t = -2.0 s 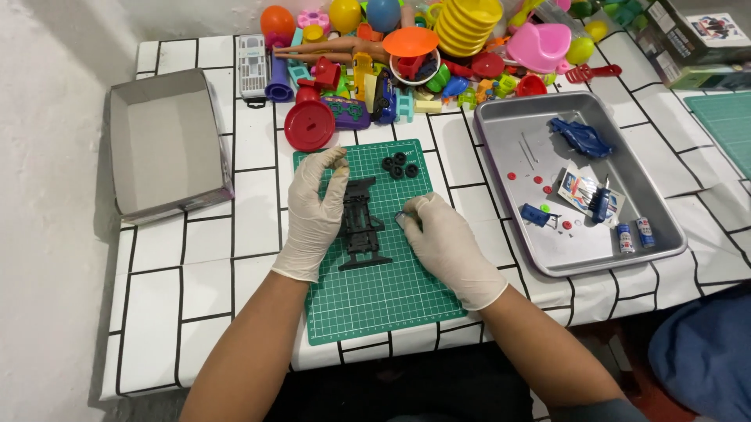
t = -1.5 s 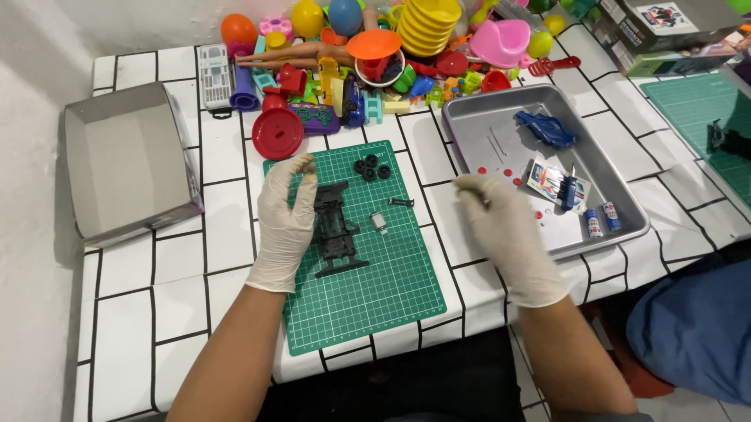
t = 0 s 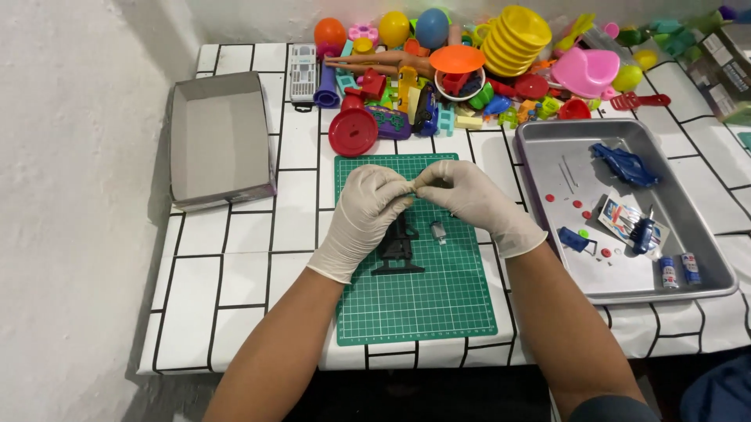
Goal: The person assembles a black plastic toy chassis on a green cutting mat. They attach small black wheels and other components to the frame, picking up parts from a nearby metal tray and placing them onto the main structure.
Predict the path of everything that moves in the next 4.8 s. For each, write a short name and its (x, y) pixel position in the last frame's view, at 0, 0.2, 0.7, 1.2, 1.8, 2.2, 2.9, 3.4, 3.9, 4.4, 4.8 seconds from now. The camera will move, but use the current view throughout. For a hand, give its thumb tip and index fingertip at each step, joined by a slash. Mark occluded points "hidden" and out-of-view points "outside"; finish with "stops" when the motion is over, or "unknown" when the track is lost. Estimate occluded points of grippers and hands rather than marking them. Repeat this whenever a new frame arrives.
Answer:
tiny copper contact piece: (413, 190) (415, 193) (412, 185) (406, 193) (400, 216) (389, 243) (386, 241) (387, 239) stops
left hand: (413, 195)/(413, 186) (418, 197)/(414, 193) (413, 194)/(412, 195) (410, 192)/(407, 194) (382, 220)/(388, 186) (383, 252)/(387, 187) stops
right hand: (416, 192)/(410, 187) (414, 202)/(411, 200) (423, 190)/(413, 181) (411, 201)/(409, 194) (403, 217)/(401, 215) (393, 245)/(396, 245) (394, 246)/(401, 245) (396, 241)/(400, 243) (394, 234)/(396, 232) (391, 241)/(394, 237) (392, 242)/(395, 236)

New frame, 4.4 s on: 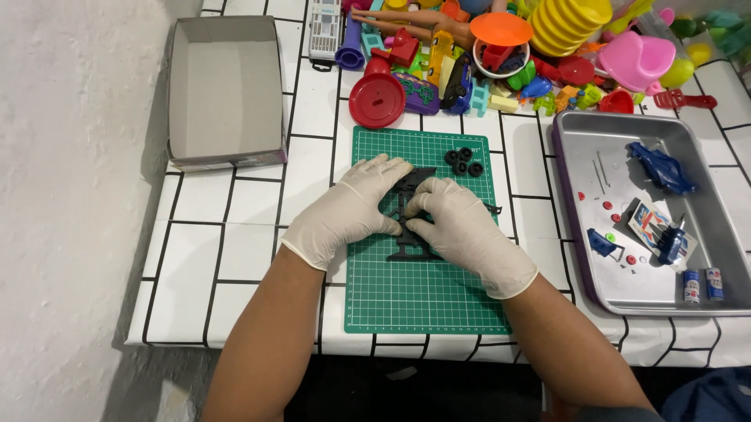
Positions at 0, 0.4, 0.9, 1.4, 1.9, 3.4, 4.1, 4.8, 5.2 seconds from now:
left hand: (401, 236)/(408, 165) (401, 236)/(408, 164) (402, 237)/(408, 165) (404, 237)/(409, 166) (404, 236)/(409, 164) (410, 235)/(418, 164) (413, 161)/(402, 132) (430, 173)/(381, 100) (414, 171)/(388, 108)
right hand: (411, 226)/(413, 222) (412, 227)/(415, 221) (413, 225)/(416, 221) (413, 226)/(415, 221) (426, 232)/(417, 226) (459, 258)/(458, 231) (510, 245)/(508, 233) (458, 263)/(529, 198) (622, 241)/(645, 208)

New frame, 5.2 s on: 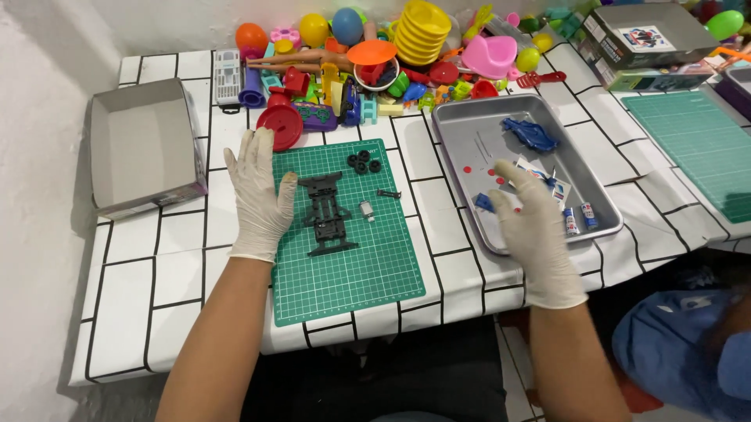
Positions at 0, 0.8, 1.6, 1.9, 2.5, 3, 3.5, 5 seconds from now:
colorful sticker sheet: (542, 182) hidden (526, 172) (507, 155) (474, 122) (464, 140) stops
thin metal axle: (481, 150) (481, 150) (481, 150) (481, 150) hidden hidden hidden (412, 102)
left hand: (298, 173)/(270, 128) (280, 166)/(269, 133) (269, 167)/(265, 137) (268, 165)/(264, 135) (270, 164)/(264, 135) (270, 164)/(264, 136) (269, 163)/(264, 136) (351, 178)/(352, 162)
right hand: (489, 195)/(496, 164) (542, 166)/(543, 161) (551, 143)/(538, 142) (534, 146)/(533, 141) (500, 133)/(498, 124) (487, 152)/(479, 146) (499, 149)/(497, 141) (413, 124)/(415, 101)

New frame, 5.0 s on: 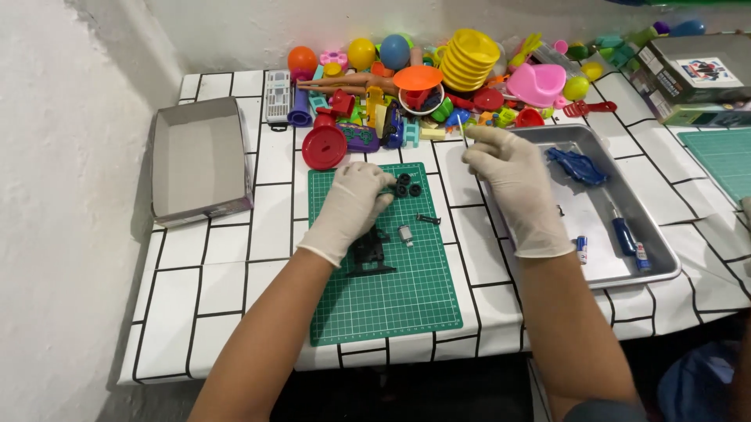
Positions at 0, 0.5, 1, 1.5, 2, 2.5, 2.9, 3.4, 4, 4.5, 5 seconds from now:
thin metal axle: (462, 132) (424, 144) (379, 172) (369, 189) (371, 191) (370, 192) (370, 195) (380, 186) (365, 176) (364, 182) hidden
small black wheel: (393, 183) (372, 181) (345, 178) (352, 181) (353, 181) (356, 188) (359, 193) (359, 186) (347, 178) (343, 187) hidden
small black wheel: (415, 190) (415, 190) hidden hidden hidden hidden hidden hidden hidden (421, 186) (384, 190)
left hand: (392, 200)/(394, 185) (397, 193)/(399, 180) (354, 185)/(349, 162) (360, 188)/(359, 166) (363, 184)/(361, 163) (369, 194)/(368, 175) (369, 198)/(370, 182) (370, 190)/(371, 173) (361, 180)/(355, 162) (356, 187)/(350, 171) (392, 197)/(387, 177)
right hand: (464, 155)/(466, 131) (417, 161)/(416, 154) (385, 179)/(375, 164) (377, 190)/(372, 186) (382, 192)/(376, 187) (379, 188)/(373, 186) (380, 196)/(376, 195) (380, 192)/(377, 179) (396, 179)/(394, 161) (414, 192)/(418, 183) (383, 189)/(385, 179)

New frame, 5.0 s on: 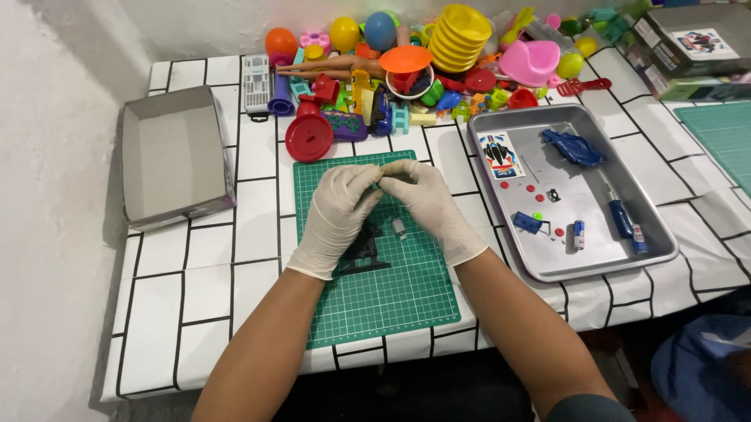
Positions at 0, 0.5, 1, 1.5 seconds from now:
thin metal axle: (530, 170) (517, 160) (501, 149) (484, 136)
small black wheel: (377, 183) (362, 178) (353, 177) (344, 172)
left hand: (385, 190)/(379, 169) (364, 182)/(363, 167) (358, 178)/(355, 161) (348, 179)/(343, 159)
right hand: (375, 181)/(377, 170) (527, 154)/(523, 155) (529, 168)/(540, 163) (494, 134)/(489, 134)

